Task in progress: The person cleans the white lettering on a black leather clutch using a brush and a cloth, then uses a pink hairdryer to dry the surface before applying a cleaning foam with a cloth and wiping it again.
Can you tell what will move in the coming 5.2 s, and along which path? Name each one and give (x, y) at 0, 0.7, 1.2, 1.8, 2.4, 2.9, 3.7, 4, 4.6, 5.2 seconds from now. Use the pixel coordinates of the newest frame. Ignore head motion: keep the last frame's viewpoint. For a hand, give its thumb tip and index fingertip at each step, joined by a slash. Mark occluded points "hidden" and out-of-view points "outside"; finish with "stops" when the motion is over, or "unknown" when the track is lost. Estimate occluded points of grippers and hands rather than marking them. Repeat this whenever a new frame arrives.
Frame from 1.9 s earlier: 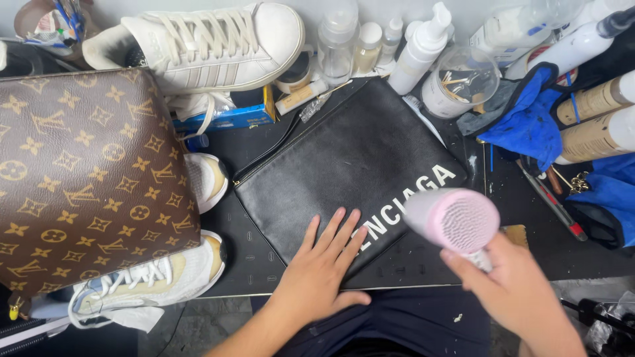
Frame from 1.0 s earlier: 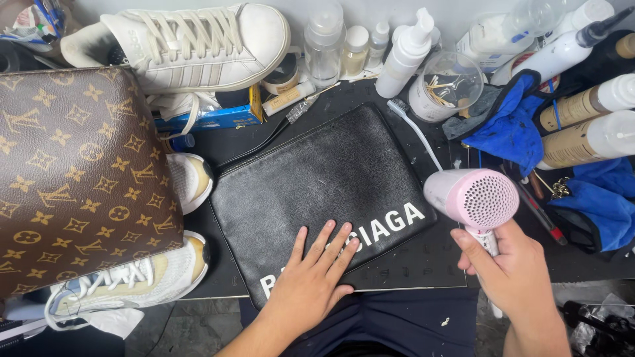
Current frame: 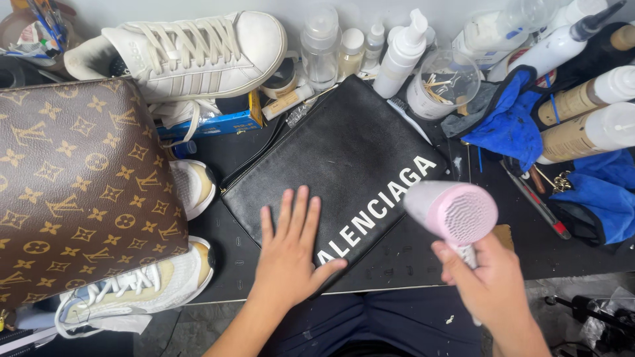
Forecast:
black leather Balenciaga clutch: (335, 181) (332, 182) (331, 183) (331, 185) (333, 184) (333, 184) (325, 195) (329, 197) (331, 192) (333, 192)
pink hairdryer: (455, 213) (409, 241) (441, 235) (431, 235) (455, 236) (487, 228) (473, 224) (428, 230) (398, 248) (375, 259)
left hand: (347, 264)/(310, 199) (338, 280)/(301, 205) (305, 234)/(309, 202) (315, 249)/(302, 211) (363, 276)/(355, 202) (415, 221)/(415, 163) (351, 288)/(357, 244) (333, 293)/(332, 267) (274, 229)/(267, 244) (271, 229)/(271, 239)
right hand: (440, 248)/(446, 238) (404, 278)/(402, 270) (422, 272)/(420, 267) (415, 267)/(420, 258) (435, 274)/(437, 269) (458, 257)/(460, 255) (444, 252)/(447, 250) (412, 268)/(408, 262) (382, 283)/(389, 269) (368, 301)/(366, 284)

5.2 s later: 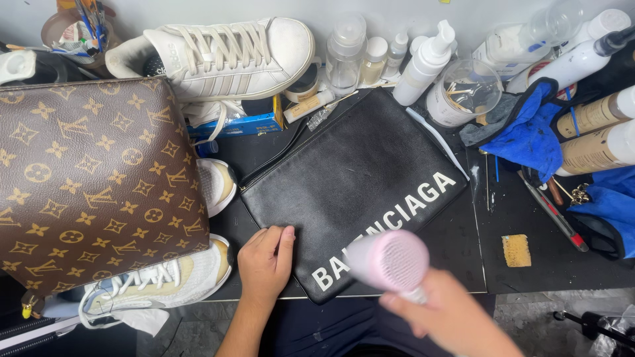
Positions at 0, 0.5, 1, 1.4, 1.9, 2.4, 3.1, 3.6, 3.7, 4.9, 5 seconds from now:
pink hairdryer: (391, 262) (459, 210) (373, 267) (423, 236) (359, 282) (423, 241) (434, 245) (435, 244) (434, 245) (468, 226) (479, 224)
left hand: (290, 227)/(289, 237) (297, 228)/(291, 240) (296, 230)/(290, 241) (297, 229)/(291, 240) (298, 229)/(290, 240) (319, 248)/(300, 228) (367, 250)/(326, 209) (366, 239)/(335, 208) (359, 234)/(339, 206) (382, 267)/(381, 221) (390, 262)/(392, 226)
right hand: (383, 303)/(381, 286) (448, 239)/(462, 214) (367, 304)/(366, 286) (412, 264)/(422, 242) (356, 318)/(351, 287) (415, 272)/(419, 248) (424, 281)/(422, 278) (425, 280)/(424, 278) (425, 279)/(424, 277) (445, 258)/(444, 255) (453, 251)/(453, 245)

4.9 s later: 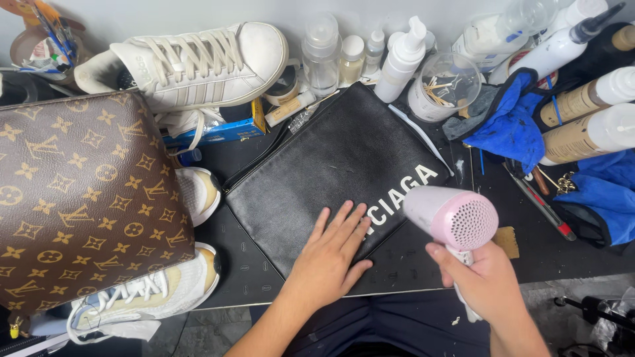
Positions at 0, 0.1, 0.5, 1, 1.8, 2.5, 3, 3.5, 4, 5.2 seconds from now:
pink hairdryer: (455, 218) (466, 215) (482, 212) (505, 213) (451, 221) (432, 227) (438, 231) (499, 213) (543, 186) (543, 185)
left hand: (370, 265)/(366, 219) (377, 260)/(378, 224) (375, 269)/(377, 224) (437, 228)/(432, 164) (368, 294)/(352, 230) (325, 268)/(291, 219) (310, 228)/(304, 208) (309, 227)/(304, 208) (307, 252)/(269, 219) (318, 291)/(313, 263)
right hand: (433, 251)/(434, 249) (440, 245)/(441, 238) (450, 238)/(451, 232) (465, 239)/(464, 238) (438, 262)/(432, 257) (423, 264)/(439, 236) (452, 259)/(469, 227) (504, 256)/(522, 219) (529, 228)/(563, 210) (422, 202)/(469, 165)

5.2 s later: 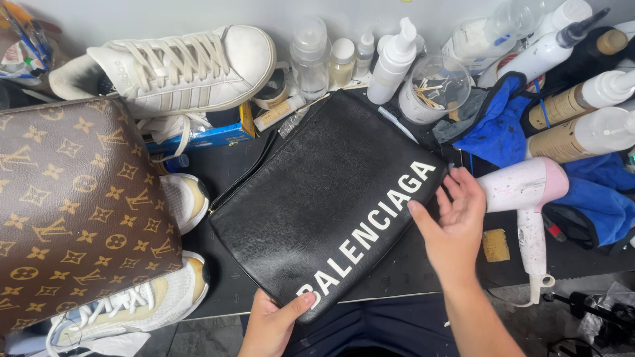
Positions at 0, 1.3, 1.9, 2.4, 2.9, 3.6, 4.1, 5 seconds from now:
blue and grey microfiber cloth: (492, 124) (492, 124) (492, 124) (492, 115) (562, 81) (442, 290) (423, 284) (418, 276)
left hand: (309, 295)/(304, 266) (260, 286)/(242, 247) (253, 255)/(243, 227) (272, 250)/(248, 226) (267, 250)/(252, 232) (411, 280)/(413, 229) (409, 287)/(399, 227) (432, 279)/(426, 265)
right hand: (413, 205)/(460, 167) (401, 251)/(405, 218) (427, 258)/(423, 273) (481, 140)/(497, 116) (578, 128)/(578, 100) (502, 300)/(511, 278) (430, 287)/(421, 268) (425, 290)/(432, 281)

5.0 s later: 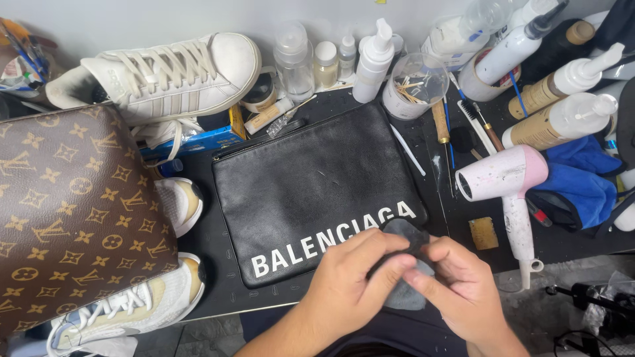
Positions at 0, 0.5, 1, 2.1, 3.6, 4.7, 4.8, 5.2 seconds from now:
blue and grey microfiber cloth: (405, 266) (414, 283) (405, 278) (407, 289) (465, 258) (418, 295) (418, 295) (424, 293)
white foam pump bottle: (373, 62) (373, 62) (373, 62) (373, 62) (388, 51) (375, 270) (375, 270) (381, 266)
left hand: (408, 262)/(403, 250) (407, 261)/(408, 246) (399, 258)/(394, 239) (410, 237)/(403, 228) (407, 78)/(374, 21) (399, 284)/(388, 247) (399, 283)/(388, 247) (403, 289)/(392, 238)
right hand: (411, 279)/(418, 270) (409, 280)/(414, 267) (427, 272)/(409, 253) (426, 300)/(401, 282) (491, 223)/(477, 213) (417, 250)/(405, 255) (418, 249)/(404, 254) (426, 244)/(408, 248)

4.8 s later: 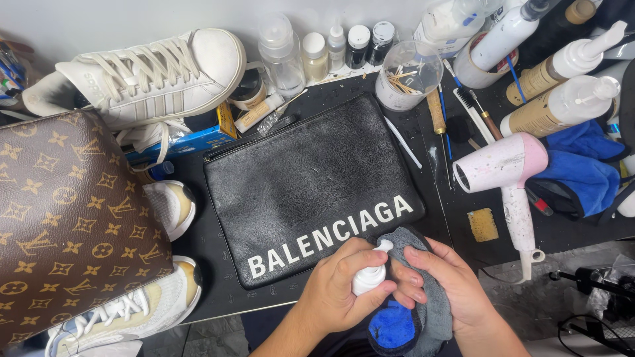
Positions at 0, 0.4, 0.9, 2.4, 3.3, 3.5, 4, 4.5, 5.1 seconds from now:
blue and grey microfiber cloth: (417, 296) (423, 293) (454, 260) (430, 240) (429, 226) (430, 228) (427, 229) (427, 219) (428, 223)
white foam pump bottle: (369, 274) (376, 269) (325, 60) (322, 72) stops
left hand: (393, 287)/(381, 251) (398, 294)/(384, 242) (341, 79)/(292, 20) (338, 161)/(347, 158) (341, 163)/(350, 158) (341, 165)/(351, 159) (343, 169)/(350, 165) stops
right hand: (414, 250)/(400, 255) (422, 244)/(404, 249) (462, 222)/(446, 220) (373, 243)/(372, 226) (379, 244)/(370, 224) (382, 250)/(370, 230) (370, 241)/(368, 223) (376, 239)/(368, 222) (376, 247)/(366, 229)

